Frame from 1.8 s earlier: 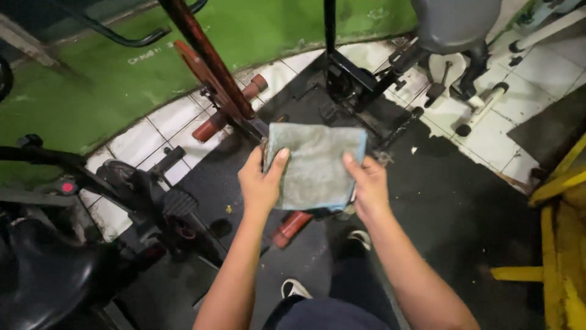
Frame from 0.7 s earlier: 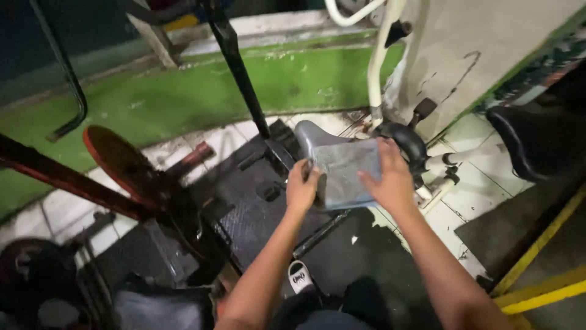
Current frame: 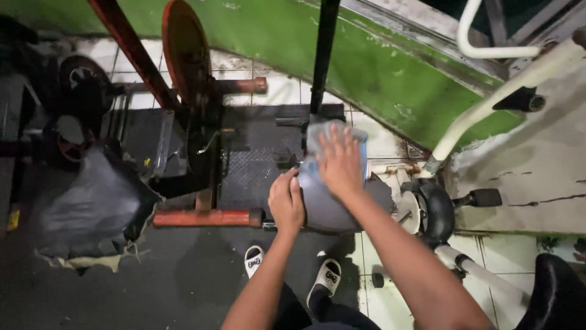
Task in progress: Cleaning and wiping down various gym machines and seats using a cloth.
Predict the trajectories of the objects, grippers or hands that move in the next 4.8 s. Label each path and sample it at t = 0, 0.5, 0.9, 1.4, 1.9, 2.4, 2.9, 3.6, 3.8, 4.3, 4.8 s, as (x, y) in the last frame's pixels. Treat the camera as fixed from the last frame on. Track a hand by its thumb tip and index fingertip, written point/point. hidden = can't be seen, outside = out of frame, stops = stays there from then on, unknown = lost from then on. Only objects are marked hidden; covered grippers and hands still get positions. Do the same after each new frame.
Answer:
grey-blue cleaning cloth: (336, 151) (337, 141) (331, 186) (354, 157) (326, 194) (291, 195) (330, 201) (330, 157) (361, 108) outside outside
left hand: (294, 181)/(294, 171) (293, 174)/(294, 167) (287, 174)/(286, 167) (293, 174)/(293, 168) (288, 179)/(286, 170) (273, 164)/(280, 166) (288, 170)/(292, 163) (320, 116)/(327, 119) (326, 58)/(335, 65) outside outside
right hand: (317, 156)/(321, 133) (325, 145)/(326, 121) (317, 203)/(311, 176) (355, 141)/(362, 144) (313, 205)/(313, 184) (269, 193)/(280, 170) (316, 181)/(333, 166) (337, 135)/(340, 134) (378, 94)/(373, 91) outside outside

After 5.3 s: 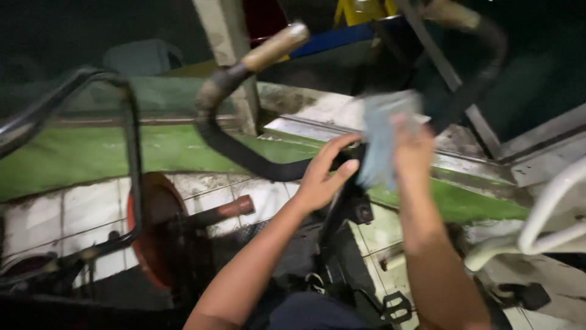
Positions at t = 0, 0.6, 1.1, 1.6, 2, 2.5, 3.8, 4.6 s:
grey-blue cleaning cloth: (386, 136) (363, 112) (337, 151) (349, 183) (382, 135) (377, 139) (480, 106) (421, 97)
left hand: (352, 167)/(346, 138) (275, 160)/(289, 141) (278, 169)/(289, 153) (323, 199)/(323, 184) (368, 148)/(367, 134) (349, 155)/(350, 141) (436, 81)/(436, 51) (392, 119)/(408, 96)
right hand: (399, 117)/(398, 122) (321, 137)/(326, 108) (325, 177)/(339, 149) (329, 243)/(325, 235) (373, 148)/(373, 133) (362, 155)/(374, 133) (483, 110)/(491, 107) (419, 120)/(440, 97)

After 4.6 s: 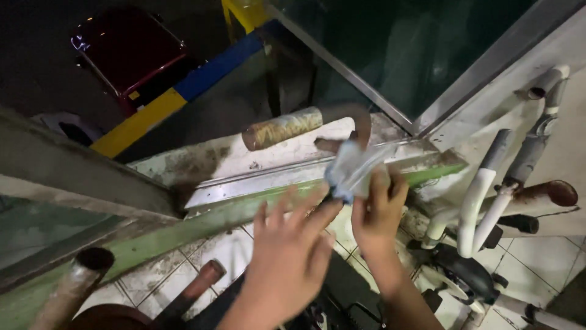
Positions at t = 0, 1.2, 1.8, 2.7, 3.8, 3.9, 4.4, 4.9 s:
grey-blue cleaning cloth: (357, 171) (269, 300) (293, 298) (253, 266) (271, 269) (275, 280) (297, 266) (298, 279)
left hand: (330, 239)/(339, 206) (182, 287)/(200, 247) (204, 272)/(215, 244) (258, 278)/(250, 247) (281, 299)/(277, 272) (281, 303)/(278, 279) (269, 296)/(263, 253) (269, 314)/(265, 269)
right hand: (363, 194)/(377, 168) (294, 315)/(276, 289) (314, 297)/(291, 285) (264, 292)/(244, 272) (297, 289)/(284, 260) (300, 295)/(290, 279) (295, 271)/(305, 255) (309, 280)/(323, 263)

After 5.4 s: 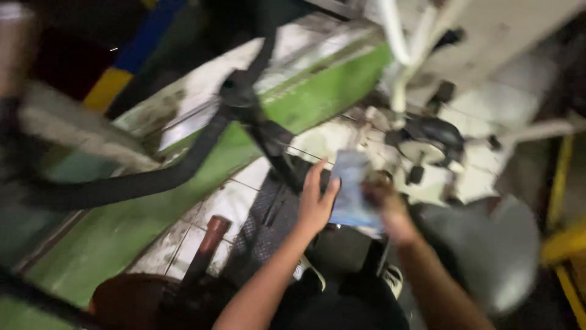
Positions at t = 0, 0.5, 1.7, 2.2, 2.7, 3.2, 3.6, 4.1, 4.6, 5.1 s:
grey-blue cleaning cloth: (353, 192) (465, 233) (403, 273) (391, 228) (457, 205) (417, 187) (418, 115) (352, 43) (367, 49) outside
left hand: (339, 184)/(324, 159) (456, 216)/(441, 187) (352, 259)/(340, 240) (371, 248)/(355, 232) (438, 221)/(403, 200) (388, 185)/(373, 177) (391, 126)/(364, 118) (380, 38)/(348, 35) (379, 60)/(340, 54) (392, 50)/(368, 39)
right hand: (368, 189)/(364, 184) (516, 216)/(491, 201) (379, 302)/(367, 276) (385, 269)/(365, 253) (474, 176)/(439, 185) (455, 148)/(416, 165) (432, 102)/(420, 94) (365, 58)/(355, 26) (369, 63)/(359, 38) outside

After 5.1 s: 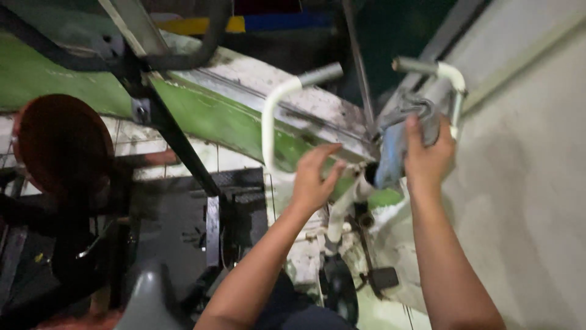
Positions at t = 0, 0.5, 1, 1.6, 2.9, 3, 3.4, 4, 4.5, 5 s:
grey-blue cleaning cloth: (405, 138) (322, 142) (346, 123) (335, 192) (393, 163) (390, 170) (415, 148) (485, 125) (527, 111) (481, 182)
left hand: (341, 164)/(337, 144) (285, 152)/(299, 143) (298, 154)/(311, 146) (322, 168)/(310, 145) (406, 168)/(398, 138) (408, 170)/(401, 139) (420, 174)/(407, 139) (462, 121)/(462, 115) (486, 125)/(485, 112) (486, 166)/(498, 161)
right hand: (410, 118)/(430, 113) (307, 176)/(298, 150) (332, 152)/(319, 134) (324, 228)/(311, 207) (385, 175)/(377, 172) (386, 188)/(384, 181) (390, 166)/(407, 144) (463, 136)/(489, 109) (507, 123)/(510, 105) (494, 190)/(491, 164)

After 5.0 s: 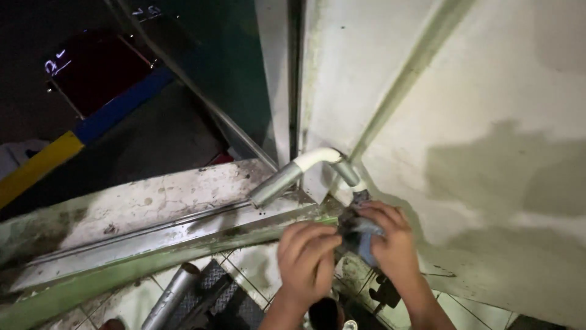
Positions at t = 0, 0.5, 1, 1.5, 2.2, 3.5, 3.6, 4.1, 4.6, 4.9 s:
grey-blue cleaning cloth: (362, 234) (326, 235) (281, 226) (221, 237) (287, 264) (221, 264) (221, 267) (203, 278) (231, 253) (322, 238)
left hand: (330, 244)/(335, 238) (303, 220)/(308, 218) (232, 233)/(246, 227) (233, 260)/(228, 243) (231, 263)/(227, 232) (264, 271)/(262, 257) (260, 272)/(259, 257) (254, 277)/(248, 260) (222, 252)/(202, 234) (266, 262)/(247, 240)
right hand: (381, 236)/(361, 210) (344, 251)/(324, 222) (303, 253)/(277, 233) (216, 252)/(221, 234) (291, 270)/(297, 257) (241, 283)/(214, 271) (238, 284)/(213, 275) (221, 292)/(190, 283) (252, 273)/(227, 258) (316, 253)/(323, 229)

